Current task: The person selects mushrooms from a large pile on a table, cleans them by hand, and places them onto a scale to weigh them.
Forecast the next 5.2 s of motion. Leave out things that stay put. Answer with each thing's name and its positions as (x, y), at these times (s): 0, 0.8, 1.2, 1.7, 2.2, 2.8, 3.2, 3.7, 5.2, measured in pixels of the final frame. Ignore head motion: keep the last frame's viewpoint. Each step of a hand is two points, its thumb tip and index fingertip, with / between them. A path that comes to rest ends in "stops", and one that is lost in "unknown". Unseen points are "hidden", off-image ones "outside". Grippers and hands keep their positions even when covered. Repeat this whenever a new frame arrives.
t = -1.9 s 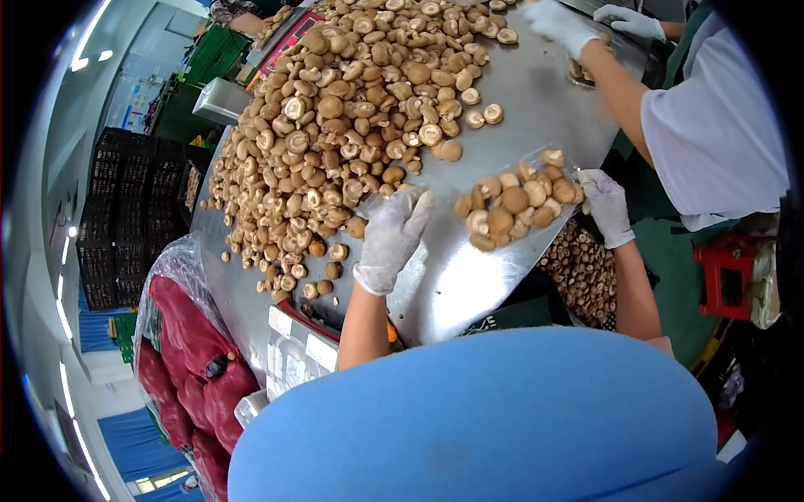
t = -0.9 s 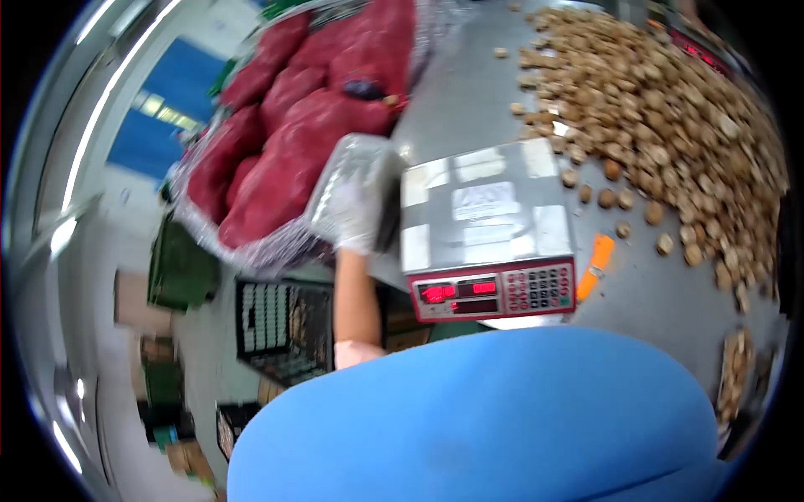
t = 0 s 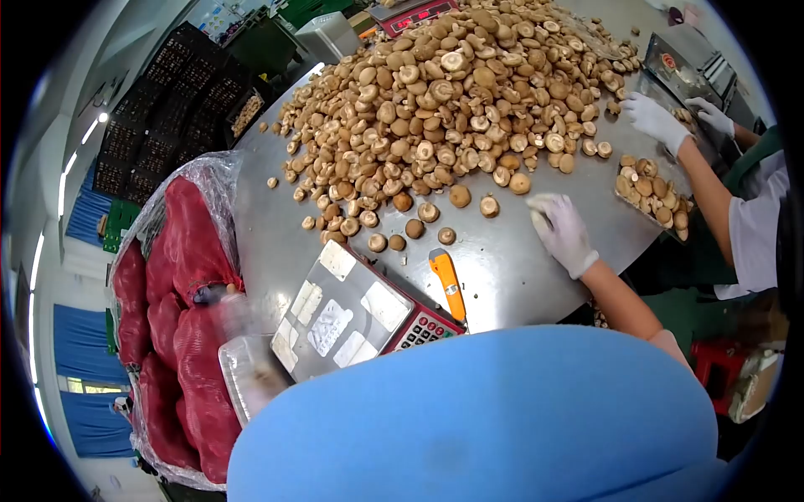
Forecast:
clear plastic tray: (255, 364) (334, 320) stops
pale mushroom: (520, 183) (540, 184) (643, 296) hidden hidden hidden hidden hidden hidden
small mushroom: hidden hidden hidden hidden (543, 128) (634, 292) hidden hidden hidden
left hand: (231, 380)/(231, 384) (514, 312)/(519, 289) (495, 294)/(476, 276) (478, 296)/(466, 293) (548, 311)/(555, 300) (559, 303)/(568, 294) (539, 305)/(547, 291) (519, 297)/(521, 276) (546, 293)/(548, 265)
right hand: (536, 217)/(530, 204) (549, 185)/(549, 171) (643, 282)/(635, 285) (573, 216)/(570, 203) (537, 141)/(532, 138) (635, 289)/(628, 272) (447, 151)/(415, 125) (414, 123)/(419, 107) (525, 165)/(510, 152)

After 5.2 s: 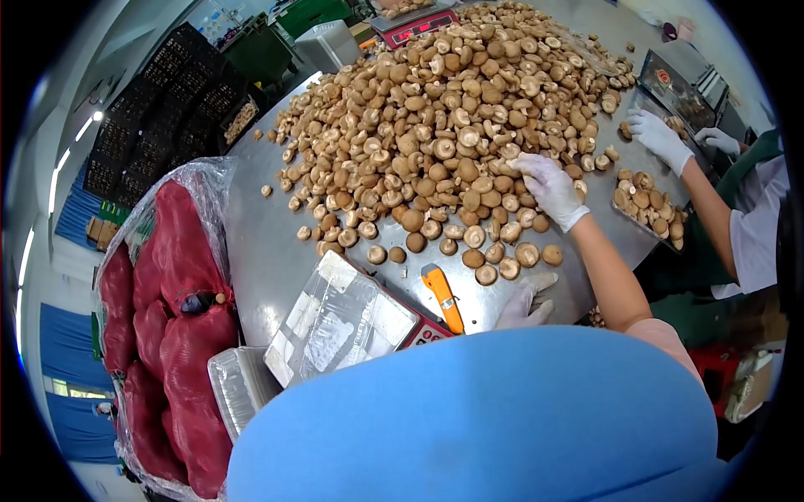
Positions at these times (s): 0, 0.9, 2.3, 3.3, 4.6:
brown mushroom: (551, 255) (551, 255) (593, 244) hidden hidden
left hand: (550, 305)/(550, 277) (550, 304)/(555, 282) (546, 302)/(552, 287) (548, 308)/(554, 300) (460, 241)/(469, 229)
right hand: (528, 178)/(513, 164) (470, 161)/(466, 138) (598, 253)/(587, 228) (537, 266)/(522, 238) (564, 227)/(536, 233)

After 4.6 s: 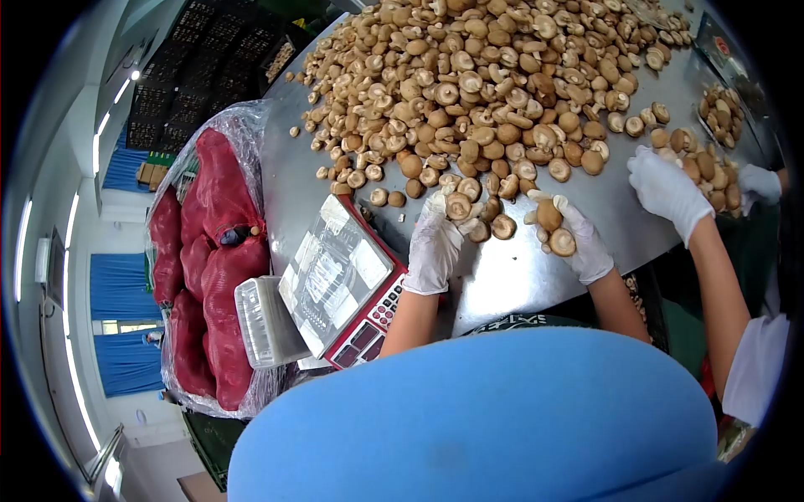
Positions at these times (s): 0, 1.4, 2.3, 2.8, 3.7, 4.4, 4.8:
handful of mushrooms: (462, 201) (402, 163) (427, 190) (299, 285) (314, 288) stops
handful of brown mushrooms: (554, 226) (520, 172) (489, 150) (365, 222) (325, 256) stops
handful of mushrooms: hidden hidden hidden hidden hidden (472, 148) (461, 183)
left hand: (436, 198)/(453, 184) (419, 150)/(410, 139) (431, 201)/(416, 180) (279, 295)/(267, 286) (348, 263)/(317, 242) (479, 170)/(494, 153) (464, 194)/(461, 165)
right hand: (561, 197)/(531, 196) (516, 173)/(511, 169) (472, 155)/(478, 150) (335, 226)/(341, 234) (490, 152)/(466, 132) (643, 242)/(638, 231) (591, 168)/(584, 136)

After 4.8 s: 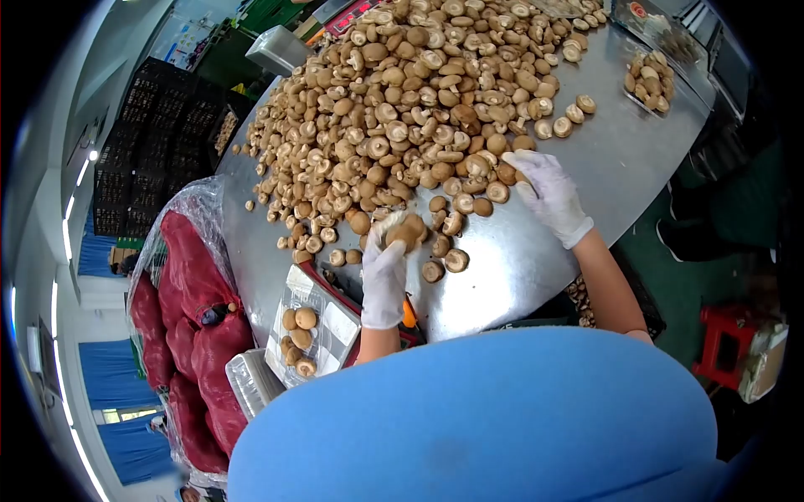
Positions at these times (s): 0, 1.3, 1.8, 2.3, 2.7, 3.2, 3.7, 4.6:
orange utility knife: (407, 311) (407, 311) (407, 311) (407, 311) (407, 311) (407, 311) (388, 289) (417, 389)
handful of mushrooms: (403, 233) (430, 295) (416, 354) (411, 368) (287, 356) (289, 381) (417, 398) (411, 399)
left hand: (407, 243)/(400, 216) (436, 316)/(393, 280) (398, 370)/(401, 341) (391, 387)/(394, 351) (287, 365)/(255, 361) (285, 392)/(264, 389) (388, 419)/(399, 391) (399, 422)/(391, 400)
right hand: (524, 183)/(510, 155) (416, 290)/(426, 292) (396, 359)/(386, 354) (394, 308)/(395, 304) (286, 325)/(286, 321) (360, 314)/(361, 312) (397, 299)/(381, 299) (417, 398)/(406, 395)

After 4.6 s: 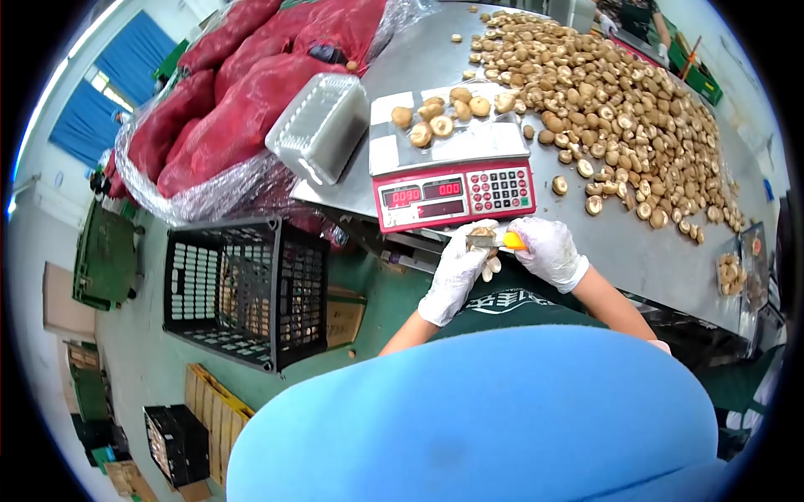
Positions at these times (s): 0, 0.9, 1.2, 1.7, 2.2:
orange utility knife: (513, 241) (566, 208) (581, 215) stops
handful of mushrooms: (485, 248) (409, 122) (419, 121) (410, 119) (410, 119)
left hand: (487, 245)/(492, 224) (427, 122)/(410, 92) (442, 127)/(418, 95) (382, 187)/(354, 170) (357, 189)/(335, 170)
right hand: (512, 245)/(511, 232) (567, 216)/(573, 196) (566, 212)/(572, 192) (531, 210)/(530, 196) (586, 164)/(593, 141)

